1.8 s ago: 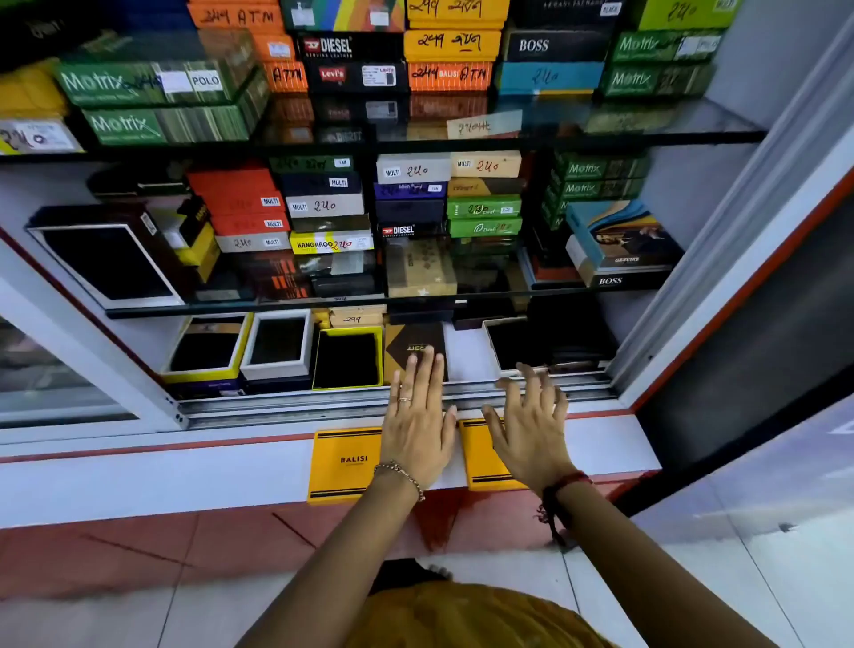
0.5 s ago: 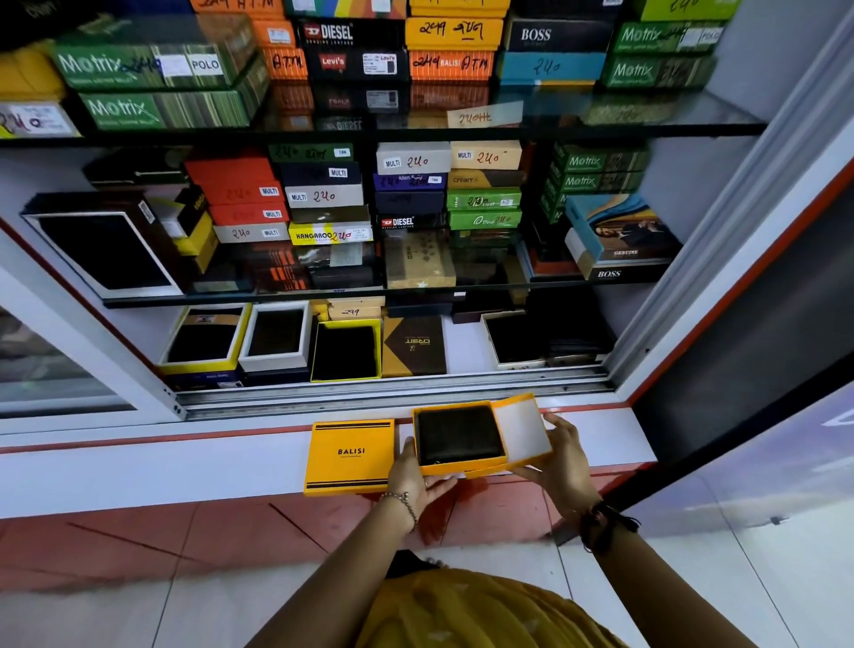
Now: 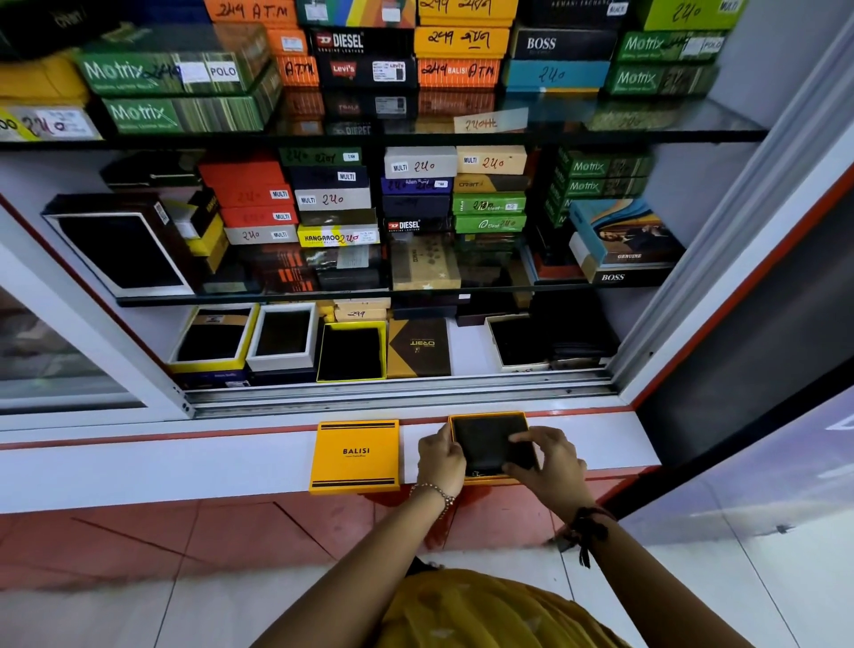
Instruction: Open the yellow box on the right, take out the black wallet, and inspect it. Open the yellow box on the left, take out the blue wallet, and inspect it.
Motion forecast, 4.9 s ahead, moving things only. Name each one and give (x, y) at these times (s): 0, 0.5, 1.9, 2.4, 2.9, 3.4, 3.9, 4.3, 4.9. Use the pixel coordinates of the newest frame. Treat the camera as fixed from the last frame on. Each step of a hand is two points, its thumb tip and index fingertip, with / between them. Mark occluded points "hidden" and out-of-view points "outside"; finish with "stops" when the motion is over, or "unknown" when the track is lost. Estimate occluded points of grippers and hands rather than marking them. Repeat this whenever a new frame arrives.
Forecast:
black zip wallet: (490, 444) (498, 429) (473, 396) (477, 418) (469, 403) (489, 441) (474, 450) stops
left hand: (450, 446)/(459, 431) (459, 420)/(460, 422) (443, 397)/(439, 394) (426, 393)/(482, 412) (424, 407)/(424, 381) (482, 462)/(463, 409) (445, 459)/(434, 407) (316, 438)/(299, 433) (332, 430)/(365, 444)
right hand: (504, 472)/(509, 444) (514, 427)/(515, 422) (534, 395)/(529, 400) (491, 417)/(484, 419) (539, 401)/(527, 403) (503, 452)/(497, 458) (465, 449)/(469, 426) (371, 464)/(389, 447) (334, 461)/(379, 434)

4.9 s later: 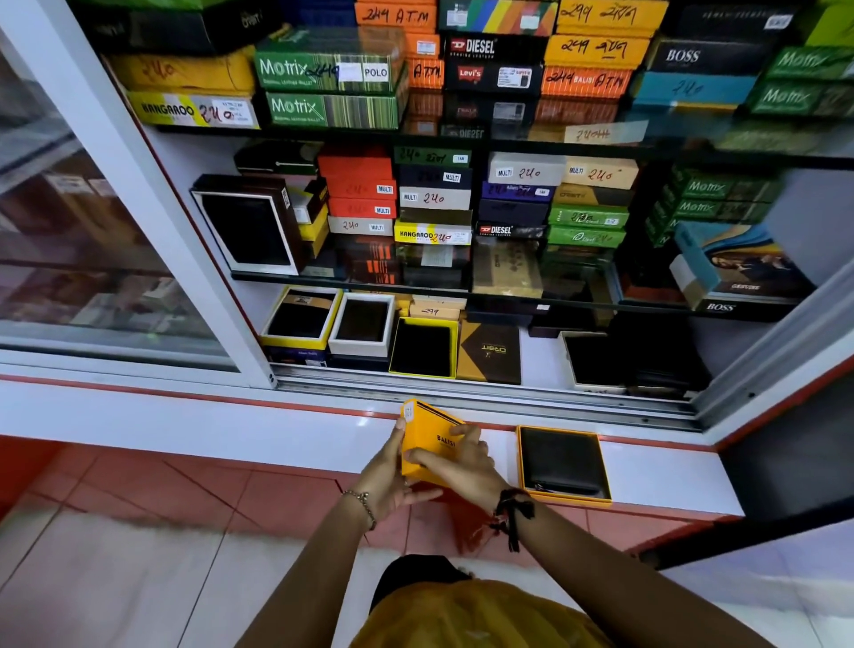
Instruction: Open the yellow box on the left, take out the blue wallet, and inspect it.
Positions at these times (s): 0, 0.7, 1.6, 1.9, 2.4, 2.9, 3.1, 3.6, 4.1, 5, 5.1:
yellow wallet box: (432, 441) (442, 453) (447, 465) (447, 465) (447, 465) (447, 465) (447, 465) (447, 465) (447, 465) (443, 455) (443, 456)
blue zip wallet: hidden (441, 448) (444, 433) (450, 426) (463, 407) (457, 398) (454, 408) (461, 420) (447, 418) (438, 449) (438, 451)
left hand: (405, 421)/(432, 440) (392, 437)/(397, 429) (408, 422)/(414, 420) (417, 419)/(421, 415) (427, 411)/(428, 407) (432, 404)/(423, 387) (414, 417)/(423, 397) (421, 420)/(471, 419) (400, 419)/(425, 395) (419, 465)/(411, 426) (417, 469)/(410, 426)
right hand: (409, 452)/(448, 433) (471, 472)/(473, 454) (465, 442)/(462, 418) (478, 436)/(469, 413) (488, 414)/(497, 388) (475, 408)/(470, 416) (524, 393)/(517, 402) (491, 424)/(476, 429) (537, 397)/(534, 406) (444, 453)/(440, 455) (448, 456)/(442, 458)

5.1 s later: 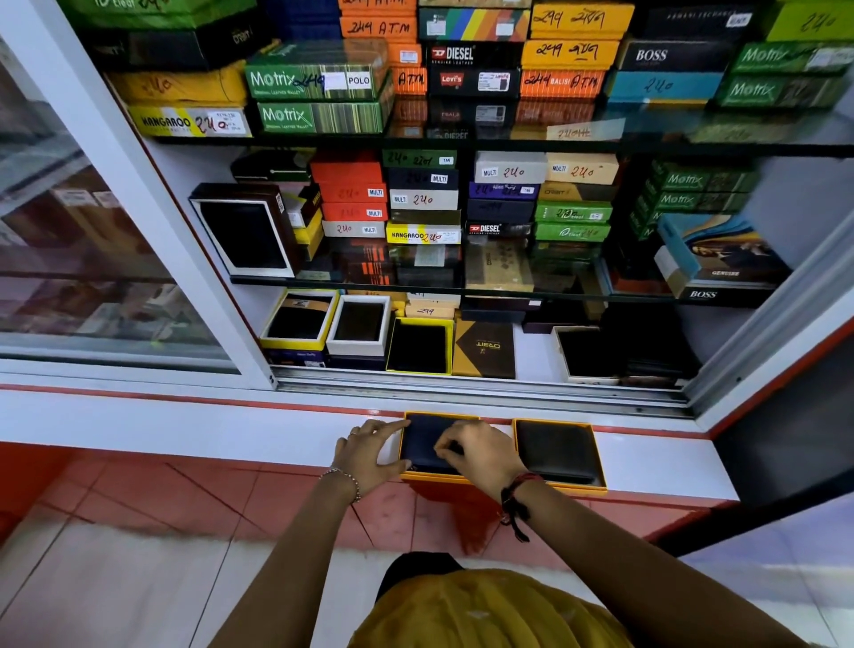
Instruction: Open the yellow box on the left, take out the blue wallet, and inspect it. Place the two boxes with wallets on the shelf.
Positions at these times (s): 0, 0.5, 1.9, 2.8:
yellow wallet box: (559, 454) (559, 454) (559, 454) (586, 287)
black zip wallet: (558, 450) (558, 450) (558, 450) (593, 283)
yellow wallet box: (439, 448) (442, 445) (427, 218) (427, 218)
blue zip wallet: (434, 442) (442, 442) (427, 219) (427, 219)
left hand: (414, 462)/(407, 422) (417, 440)/(405, 427) (470, 330)/(468, 308) (545, 302)/(526, 267)
right hand: (444, 448)/(438, 450) (467, 444)/(486, 445) (542, 345)/(545, 332) (620, 314)/(633, 302)

